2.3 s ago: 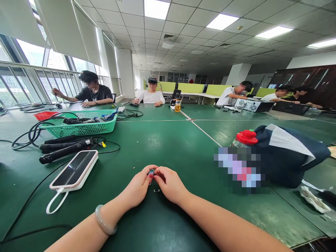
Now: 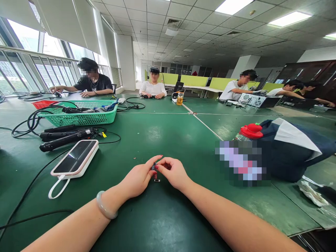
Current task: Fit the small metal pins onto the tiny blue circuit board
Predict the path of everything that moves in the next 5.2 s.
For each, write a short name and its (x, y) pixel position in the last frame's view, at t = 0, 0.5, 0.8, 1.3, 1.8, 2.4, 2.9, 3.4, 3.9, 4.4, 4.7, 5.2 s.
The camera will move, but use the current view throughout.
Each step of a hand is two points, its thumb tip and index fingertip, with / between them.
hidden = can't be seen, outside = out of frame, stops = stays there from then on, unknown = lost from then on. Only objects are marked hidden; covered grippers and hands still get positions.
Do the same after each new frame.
tiny blue circuit board: (154, 167) (159, 158) (159, 159) (153, 166) (143, 159) (142, 159) (142, 161) (148, 163) (151, 167) (151, 169) (151, 168) (144, 158)
left hand: (153, 171)/(161, 157) (148, 163)/(142, 148) (158, 179)/(155, 162) (158, 171)/(161, 160) (149, 160)/(149, 155) (148, 160)/(148, 154) (145, 161)/(149, 156) (151, 165)/(150, 161) (156, 173)/(153, 167) (157, 175)/(154, 169) (157, 174)/(153, 167) (149, 161)/(144, 158)
right hand: (156, 166)/(157, 169) (160, 159)/(161, 161) (161, 158)/(161, 160) (156, 167)/(156, 169) (155, 173)/(148, 165) (159, 169)/(153, 171) (161, 170)/(159, 165) (163, 168)/(160, 164) (157, 166)/(156, 162) (156, 169)/(153, 164) (156, 167)/(152, 159) (151, 173)/(149, 170)

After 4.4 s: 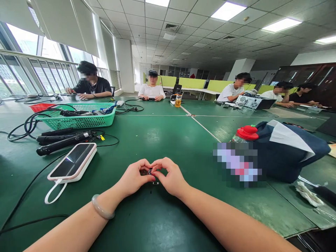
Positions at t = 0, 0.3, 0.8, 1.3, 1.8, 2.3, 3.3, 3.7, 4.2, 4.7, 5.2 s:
tiny blue circuit board: (149, 172) (149, 171) (143, 161) (145, 164) (145, 165) (146, 166) (150, 168) (150, 170) (150, 170) (145, 166) (149, 167)
left hand: (155, 178)/(152, 172) (155, 177)/(151, 170) (147, 164)/(142, 161) (148, 167)/(144, 163) (149, 168)/(145, 165) (149, 170)/(146, 166) (152, 173)/(151, 167) (153, 175)/(152, 170) (153, 175)/(152, 170) (149, 169)/(147, 164) (152, 172)/(148, 169)
right hand: (154, 172)/(151, 167) (155, 170)/(150, 161) (150, 176)/(147, 173) (148, 176)/(152, 176) (153, 175)/(156, 177) (154, 173)/(157, 174) (157, 164)/(157, 168) (155, 166)/(155, 170) (153, 170)/(154, 172) (150, 191)/(150, 192) (157, 168)/(152, 169)

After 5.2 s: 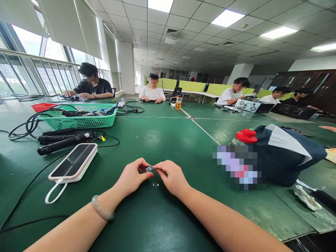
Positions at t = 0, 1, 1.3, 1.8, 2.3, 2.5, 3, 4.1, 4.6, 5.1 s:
left hand: (153, 174)/(149, 170) (155, 173)/(150, 171) (155, 173)/(150, 170) (155, 175)/(150, 171) (155, 174)/(149, 170) (155, 174)/(149, 169) (154, 174)/(149, 169) (153, 168)/(148, 166) stops
right hand: (157, 170)/(152, 170) (156, 171)/(153, 170) (156, 172)/(154, 171) (156, 172)/(154, 172) (158, 171)/(153, 170) (157, 171)/(152, 171) (158, 170)/(152, 170) (158, 174)/(156, 173) (157, 181)/(157, 184) (156, 184)/(158, 184)

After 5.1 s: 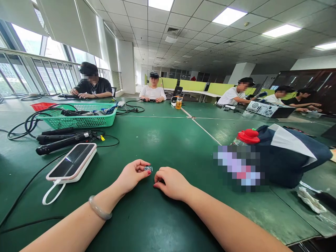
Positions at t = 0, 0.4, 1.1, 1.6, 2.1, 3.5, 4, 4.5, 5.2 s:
small rectangular metal clip: hidden hidden (157, 176) (157, 176) (158, 176) (153, 170) hidden hidden hidden
left hand: (152, 172)/(150, 166) (153, 172)/(151, 167) (153, 172)/(152, 166) (152, 173)/(151, 167) (152, 174)/(151, 167) (153, 174)/(152, 168) (153, 174)/(154, 166) (155, 176)/(158, 170) (104, 162)/(113, 159)
right hand: (155, 185)/(158, 185) (161, 177)/(158, 179) (161, 174)/(161, 177) (162, 174)/(162, 177) (163, 174)/(161, 178) (155, 173)/(154, 168) (153, 174)/(155, 172) (149, 180)/(155, 178) (158, 170)/(159, 176)

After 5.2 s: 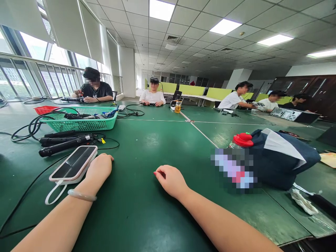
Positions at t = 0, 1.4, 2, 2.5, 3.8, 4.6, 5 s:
tiny blue circuit board: hidden hidden (135, 169) (147, 171) (144, 167) (151, 171) (152, 171)
left hand: (105, 164)/(113, 161) (113, 158)/(110, 159) (136, 169)/(137, 171) (150, 171)/(150, 177) (147, 167)/(151, 166) (153, 177)/(157, 165) (151, 176)/(157, 167)
right hand: (157, 172)/(157, 177) (159, 172)/(158, 179) (155, 178)/(155, 179) (152, 183)/(152, 176) (157, 175)/(151, 175) (154, 174)/(155, 167) (155, 173)/(155, 164)

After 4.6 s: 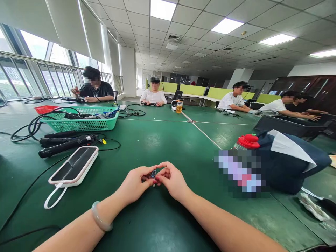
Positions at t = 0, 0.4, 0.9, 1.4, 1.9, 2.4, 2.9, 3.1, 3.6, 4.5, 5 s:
right hand: (157, 177)/(158, 169) (158, 176)/(158, 166) (158, 176)/(158, 166) (159, 176)/(158, 165) (159, 175)/(158, 165) (158, 176)/(157, 166) (157, 175)/(159, 171) (158, 175)/(156, 175) stops

